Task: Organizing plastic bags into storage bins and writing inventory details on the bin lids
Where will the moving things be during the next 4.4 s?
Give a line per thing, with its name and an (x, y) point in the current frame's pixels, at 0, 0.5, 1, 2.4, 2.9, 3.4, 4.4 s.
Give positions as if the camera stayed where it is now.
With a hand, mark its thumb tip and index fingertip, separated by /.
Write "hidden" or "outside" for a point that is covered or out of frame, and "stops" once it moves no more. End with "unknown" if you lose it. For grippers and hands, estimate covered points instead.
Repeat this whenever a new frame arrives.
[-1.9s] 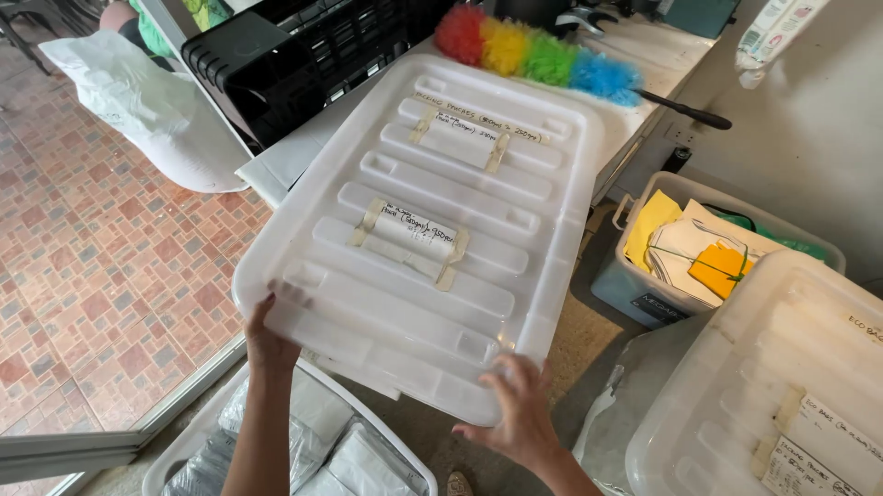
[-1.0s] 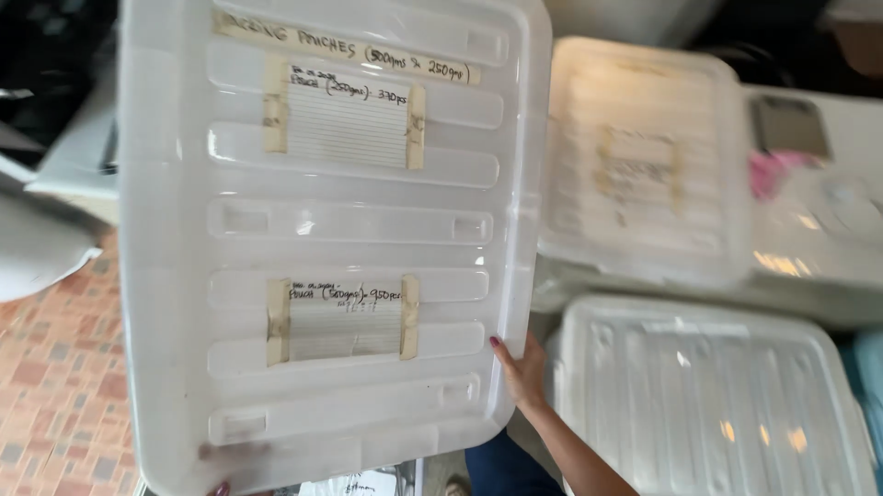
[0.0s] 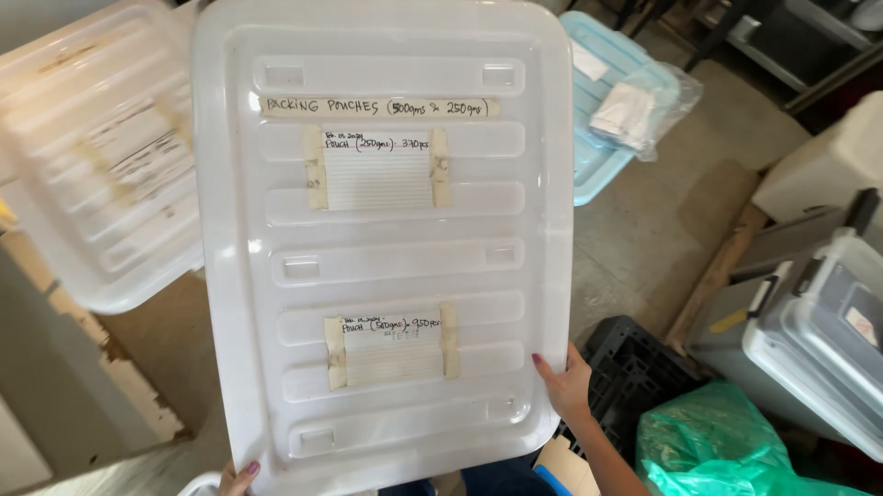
translucent white bin lid with taped labels: (389, 255) (488, 226) (625, 273) (575, 164) (566, 164) (564, 156) (564, 156)
left hand: (259, 451)/(261, 431) (334, 348)/(340, 337) (466, 291)/(468, 291) unknown
right hand: (537, 356)/(548, 337) (618, 363)/(632, 362) (728, 400)/(731, 412) (696, 90)/(693, 115) (666, 85)/(675, 103) outside outside

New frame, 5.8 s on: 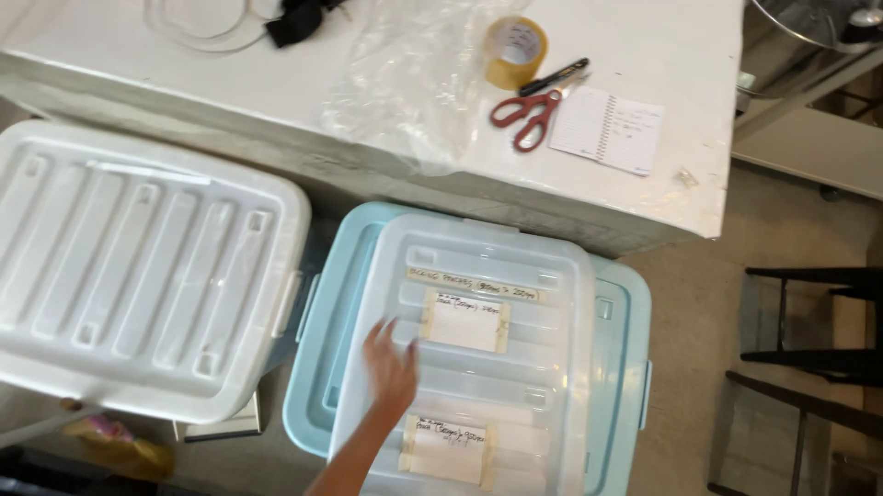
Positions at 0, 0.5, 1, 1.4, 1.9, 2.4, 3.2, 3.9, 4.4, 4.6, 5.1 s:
translucent white bin lid with taped labels: (469, 379) (492, 376) (420, 371) (261, 352) (265, 338) (256, 330) (255, 346) stops
black pen: hidden hidden hidden (410, 404) (467, 482) outside (446, 340) stops
clear plastic bag: outside outside outside outside outside (514, 475) (556, 458) (538, 465) (516, 486) (512, 495) (531, 462)
stack of white and silver pouches: hidden hidden hidden (505, 437) (505, 437) (505, 437) (505, 437) (491, 446) (503, 456) (497, 468) (510, 462)
left hand: (414, 341)/(393, 319) (346, 410)/(351, 418) (228, 459)/(256, 471) (115, 477)/(151, 481) (154, 432)/(163, 454) (146, 432)/(147, 451) (355, 461)/(352, 441) (459, 461)/(426, 436) (508, 437)/(497, 416) (498, 439)/(486, 424) (465, 405)/(467, 412)

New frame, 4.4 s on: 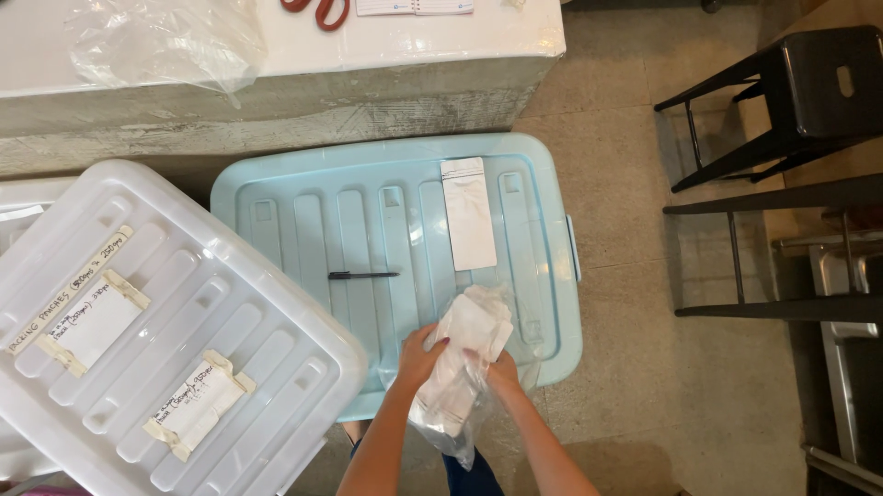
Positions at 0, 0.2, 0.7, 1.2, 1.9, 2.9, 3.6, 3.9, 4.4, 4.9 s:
clear plastic bag: (462, 375) (461, 385) (461, 346) (414, 310) (314, 310) stops
stack of white and silver pouches: (459, 358) (458, 371) (463, 360) (516, 273) (393, 354) (378, 383) (353, 354) (335, 366) (320, 372) outside
single white pouch: (469, 214) (469, 214) (469, 214) (469, 214) (469, 214) (469, 214) (469, 214) (474, 211) (328, 373) hidden
left hand: (450, 338)/(438, 325) (445, 344)/(434, 337) (391, 324)/(398, 331) (341, 297)/(340, 303) (286, 351)/(374, 346) (367, 411)/(389, 377) (325, 387)/(370, 357) (319, 407)/(355, 374) (302, 424)/(342, 395) outside
right hand: (457, 351)/(480, 347) (451, 348)/(482, 345) (481, 350)/(488, 338) (528, 290)/(540, 270) (391, 394)/(387, 389) (369, 401)/(380, 360) (450, 229)/(497, 210) (464, 235)/(500, 223) (371, 403)/(363, 397) outside

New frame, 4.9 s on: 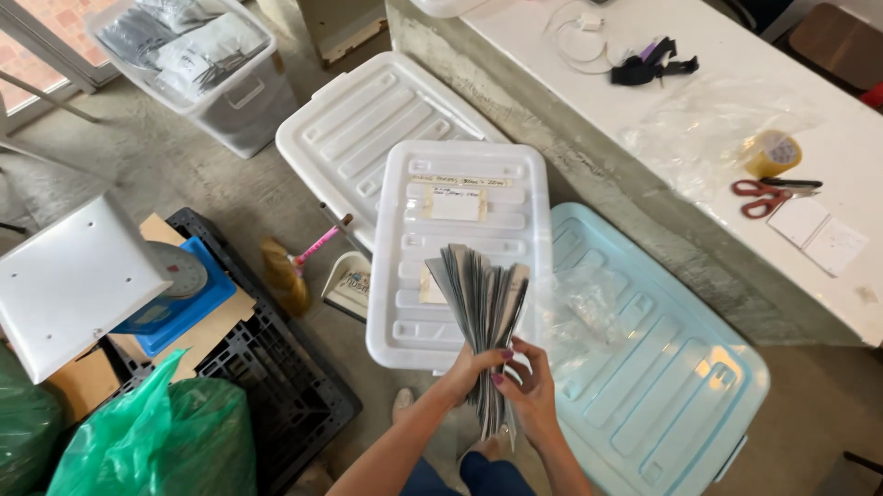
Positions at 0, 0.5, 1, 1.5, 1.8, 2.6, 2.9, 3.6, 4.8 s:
stack of white and silver pouches: (483, 331) (468, 328) (491, 321) (504, 328) (509, 335) (509, 337) (512, 335) (511, 334) (516, 344)
left hand: (511, 352)/(516, 337) (498, 355)/(481, 312) (522, 344)/(501, 299) (526, 348)/(513, 308) (519, 349)/(505, 315) (523, 352)/(509, 323) (519, 351)/(514, 326) (518, 353)/(511, 327) (538, 372)/(525, 320)
right hand: (498, 375)/(514, 353) (482, 373)/(491, 345) (526, 360)/(531, 323) (517, 373)/(530, 345) (570, 383)/(587, 343) (534, 385)/(538, 355) (519, 391)/(544, 357) (517, 391)/(534, 363) (524, 395)/(520, 373)

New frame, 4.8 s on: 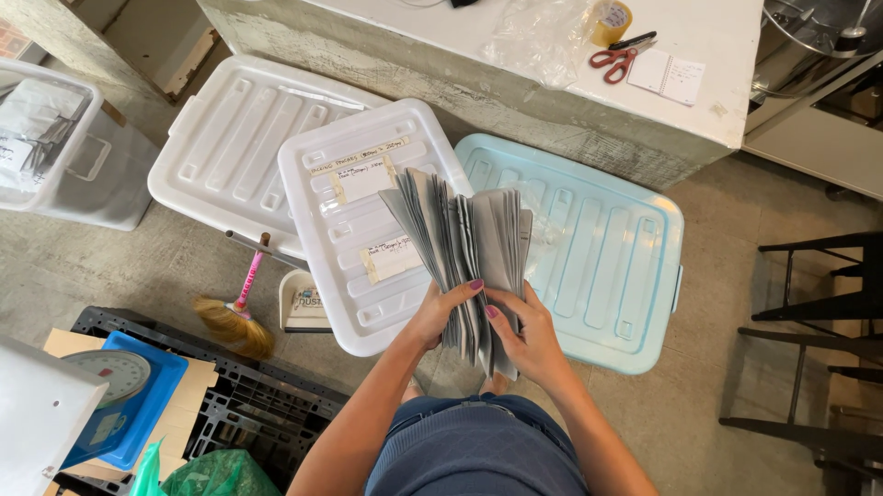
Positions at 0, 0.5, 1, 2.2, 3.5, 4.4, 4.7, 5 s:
stack of white and silver pouches: (465, 269) (468, 270) (469, 275) (468, 273) (528, 265) (594, 221) (592, 212) (598, 211)
smaller bunch of white pouches: hidden hidden hidden hidden (590, 286) (646, 251) stops
left hand: (492, 282)/(467, 247) (475, 288)/(453, 268) (469, 291)/(446, 273) (472, 298)/(451, 275) (560, 284)/(538, 273) (626, 237)/(605, 212) (623, 225)/(608, 213) (629, 223)/(602, 209)
right hand: (489, 307)/(478, 291) (509, 304)/(488, 297) (487, 317)/(491, 285) (478, 329)/(477, 309) (590, 292)/(592, 287) (610, 226)/(601, 220) (609, 217)/(606, 205) (614, 215)/(616, 197)

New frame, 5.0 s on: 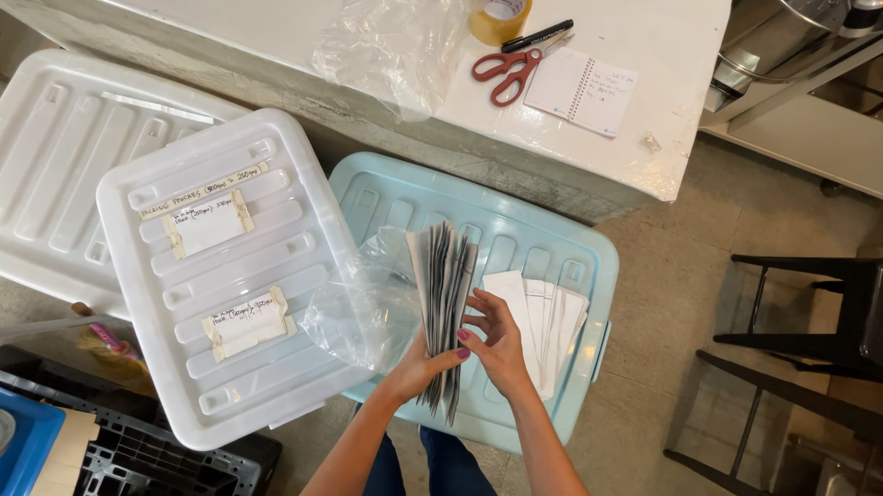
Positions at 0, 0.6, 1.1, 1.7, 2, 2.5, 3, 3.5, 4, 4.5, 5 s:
stack of white and silver pouches: (443, 317) (438, 325) (436, 322) (431, 323) (432, 322) (438, 330) (449, 339) stops
left hand: (471, 349)/(458, 306) (458, 356)/(445, 314) (447, 353)/(431, 313) (446, 359)/(447, 323) (443, 361)/(447, 330) (456, 374)/(446, 323) (463, 390)/(449, 324) (466, 397)/(451, 329) (460, 391)/(445, 324) (461, 394)/(447, 324) (468, 398)/(450, 324)
right hand: (461, 327)/(477, 290) (458, 334)/(456, 308) (472, 335)/(459, 326) (470, 351)/(477, 311) (452, 354)/(467, 314) (451, 352)/(460, 322) (453, 359)/(459, 335) (453, 358)/(464, 338) (472, 354)/(451, 334) (467, 352)/(451, 331) (455, 355)/(456, 330)

